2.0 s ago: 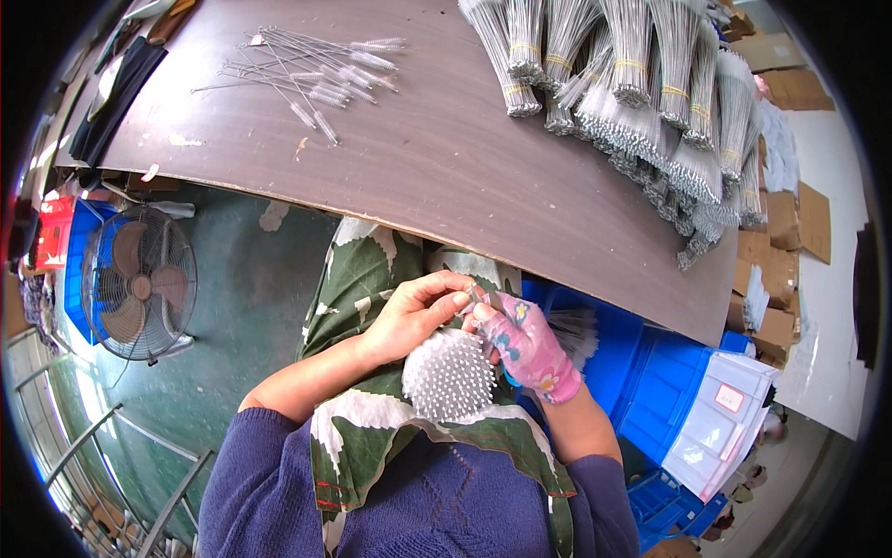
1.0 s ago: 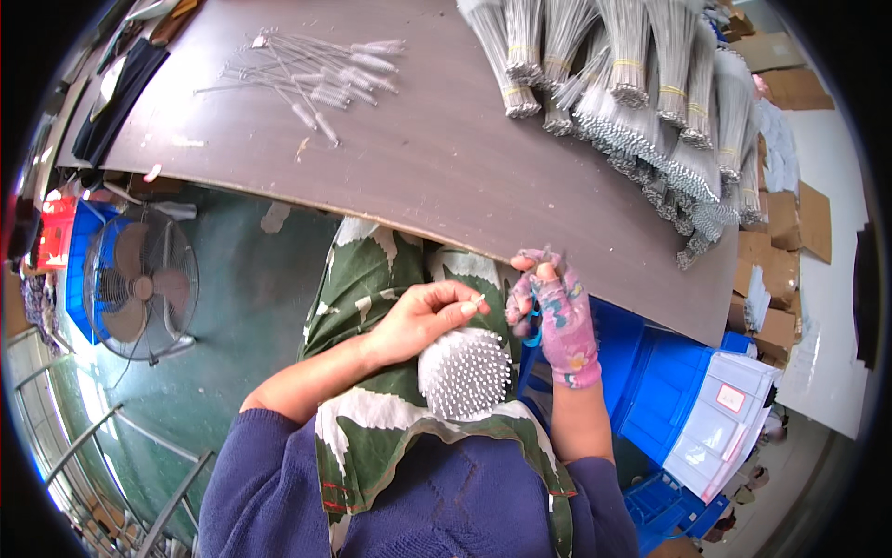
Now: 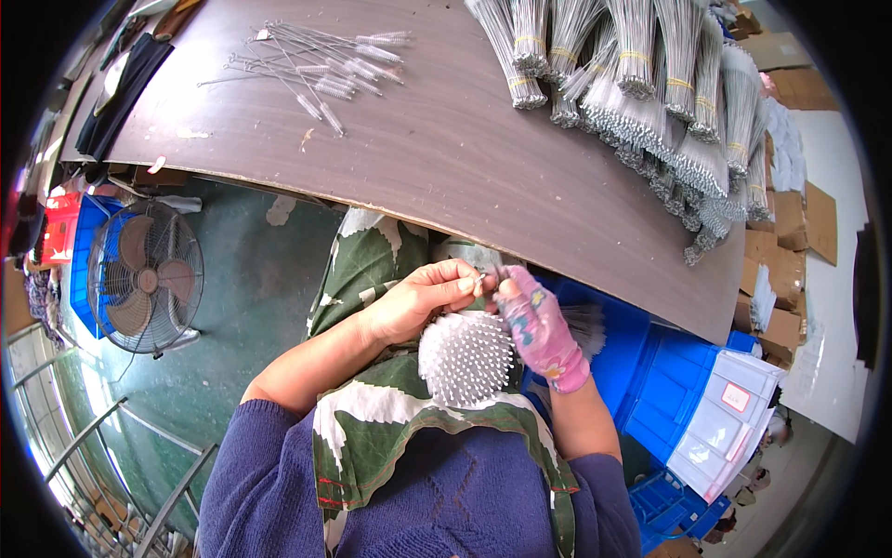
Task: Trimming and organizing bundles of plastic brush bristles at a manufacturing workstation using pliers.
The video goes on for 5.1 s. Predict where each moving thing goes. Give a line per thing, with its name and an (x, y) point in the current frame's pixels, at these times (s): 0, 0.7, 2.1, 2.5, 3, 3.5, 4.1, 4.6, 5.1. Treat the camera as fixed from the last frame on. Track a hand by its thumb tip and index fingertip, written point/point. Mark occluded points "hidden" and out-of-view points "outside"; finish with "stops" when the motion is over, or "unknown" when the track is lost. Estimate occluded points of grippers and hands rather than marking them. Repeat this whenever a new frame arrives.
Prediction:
large bundle of white-tipped wire brushes: (466, 359) (466, 359) (466, 359) (457, 361) (469, 245) stops
blue-handled snips: (503, 280) (499, 298) (565, 252) (472, 310) (512, 244) (502, 239) (501, 218) (554, 196) (480, 279)
single thin wire brush: (477, 280) (482, 286) (479, 278) (440, 265) (467, 217) (460, 223) (460, 229) (439, 203) (453, 250)
left hand: (472, 282)/(479, 292) (477, 288)/(485, 289) (473, 285)/(477, 291) (434, 251)/(449, 261) (460, 205)/(469, 221) (453, 215)/(459, 231) (455, 224)/(462, 228) (436, 209)/(447, 205) (443, 249)/(459, 239)
right hand: (506, 282)/(490, 283) (495, 307)/(496, 294) (539, 242)/(537, 221) (452, 296)/(437, 286) (487, 234)/(490, 214) (475, 226)/(479, 211) (476, 218)/(473, 211) (552, 167)/(535, 165) (477, 260)/(462, 286)

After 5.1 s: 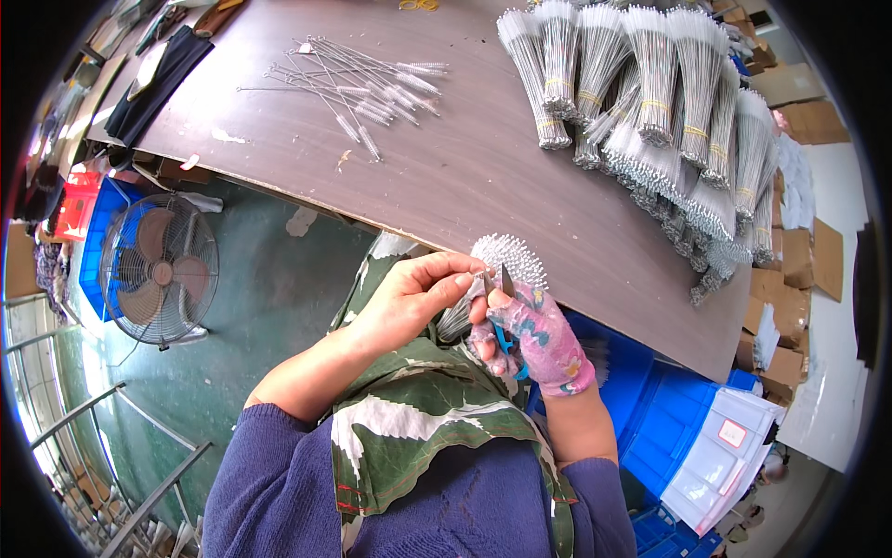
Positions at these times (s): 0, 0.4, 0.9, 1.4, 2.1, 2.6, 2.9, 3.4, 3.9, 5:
blue-handled snips: (500, 310) (508, 313) (619, 307) (559, 271) (529, 276) (594, 275) (588, 280) stops
single thin wire brush: (477, 280) (480, 293) (479, 276) (418, 260) hidden hidden hidden hidden hidden hidden
small bunch of loose wire brushes: (361, 89) (361, 89) (361, 89) (361, 89) (361, 89) (361, 89) (364, 87) (367, 90) (362, 84) (287, 1)
left hand: (467, 279)/(482, 271) (471, 293)/(487, 288) (466, 281)/(477, 280) (489, 268)/(492, 255) (417, 226)/(461, 216) (333, 108)/(363, 84) (321, 103)/(339, 77) (336, 89)/(366, 66) (339, 90)/(350, 79) (317, 19)/(322, 18)
right hand: (499, 293)/(482, 315) (509, 303)/(494, 327) (650, 276)/(624, 272) (523, 270)/(526, 256) (509, 267)/(516, 253) (583, 260)/(582, 254) (572, 269)/(573, 262) stops

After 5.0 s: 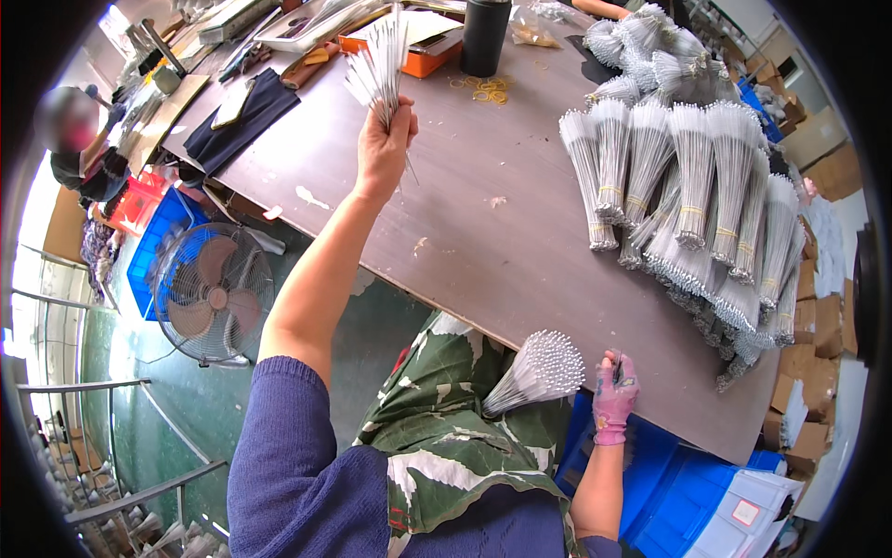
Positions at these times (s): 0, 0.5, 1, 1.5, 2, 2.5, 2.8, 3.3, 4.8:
blue-handled snips: (617, 371) (617, 368) (579, 399) (566, 396) (610, 363) hidden hidden hidden hidden
small bunch of loose wire brushes: (385, 86) (426, 107) (452, 149) (442, 151) stops
left hand: (409, 108)/(412, 107) (422, 121)/(419, 106) (431, 160)/(437, 125) (496, 408)/(494, 363) (532, 393)/(532, 368) (523, 395)/(523, 361) (522, 393)/(520, 365) (520, 395)/(517, 367) (527, 400)/(532, 371)
right hand: (606, 361)/(608, 355) (609, 358)/(610, 355) (562, 393)/(560, 383) (545, 391)/(544, 380) (585, 362)/(585, 358) (585, 368)/(582, 381) (582, 368)/(584, 379) (578, 370)/(582, 374) (595, 401)/(588, 408)

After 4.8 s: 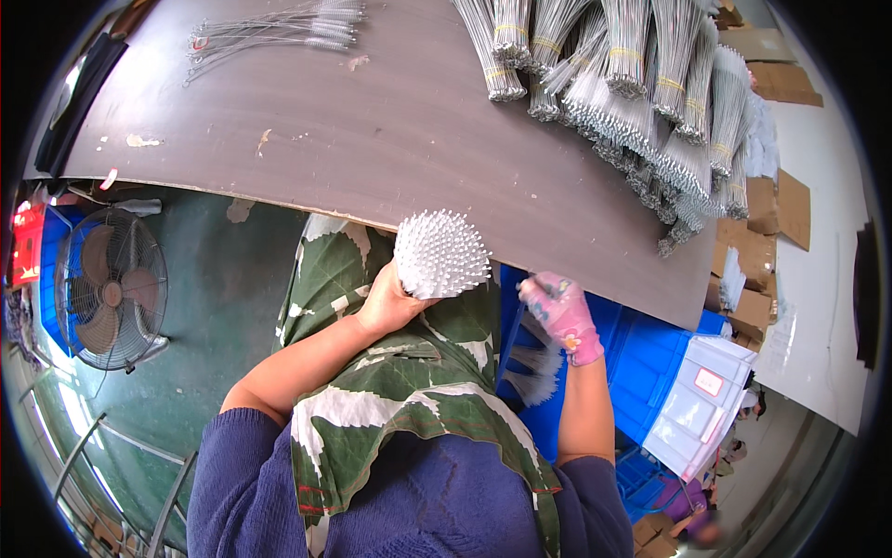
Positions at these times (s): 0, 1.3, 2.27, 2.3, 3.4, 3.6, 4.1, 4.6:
blue-handled snips: hidden hidden (521, 350) (517, 350) (535, 308) (509, 309) (552, 306) (509, 292)
single thin wire brush: hidden (514, 255) (472, 314) (473, 314) (481, 310) (467, 317) (487, 291) (306, 70)
left hand: (443, 293)/(441, 257) (446, 298)/(442, 249) (471, 320)/(482, 315) (472, 319)/(483, 312) (470, 321)/(474, 324) (469, 329)/(469, 334) (486, 304)/(491, 301) (316, 89)/(330, 77)
right hand: (525, 282)/(519, 290) (565, 249)/(568, 234) (526, 326)/(501, 345) (522, 328)/(497, 352) (502, 311)/(493, 299) (483, 317)/(480, 304) (537, 303)/(531, 292) (511, 279)/(494, 296)

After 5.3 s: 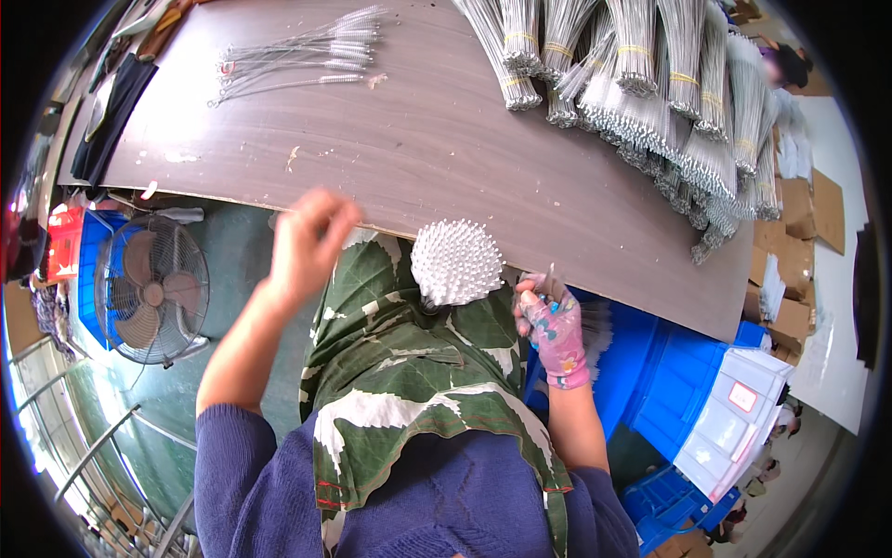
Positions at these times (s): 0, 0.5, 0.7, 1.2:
large bundle of white-tipped wire brushes: (456, 264) (450, 263) (442, 261) (431, 261)
blue-handled snips: (549, 296) (528, 269) (518, 273) (505, 277)
left hand: (359, 213)/(356, 206) (464, 300)/(431, 242) (453, 296)/(433, 250) (446, 294)/(439, 254)
right hand: (521, 299)/(519, 290) (502, 275)/(504, 263) (499, 275)/(495, 256) (495, 280)/(490, 257)

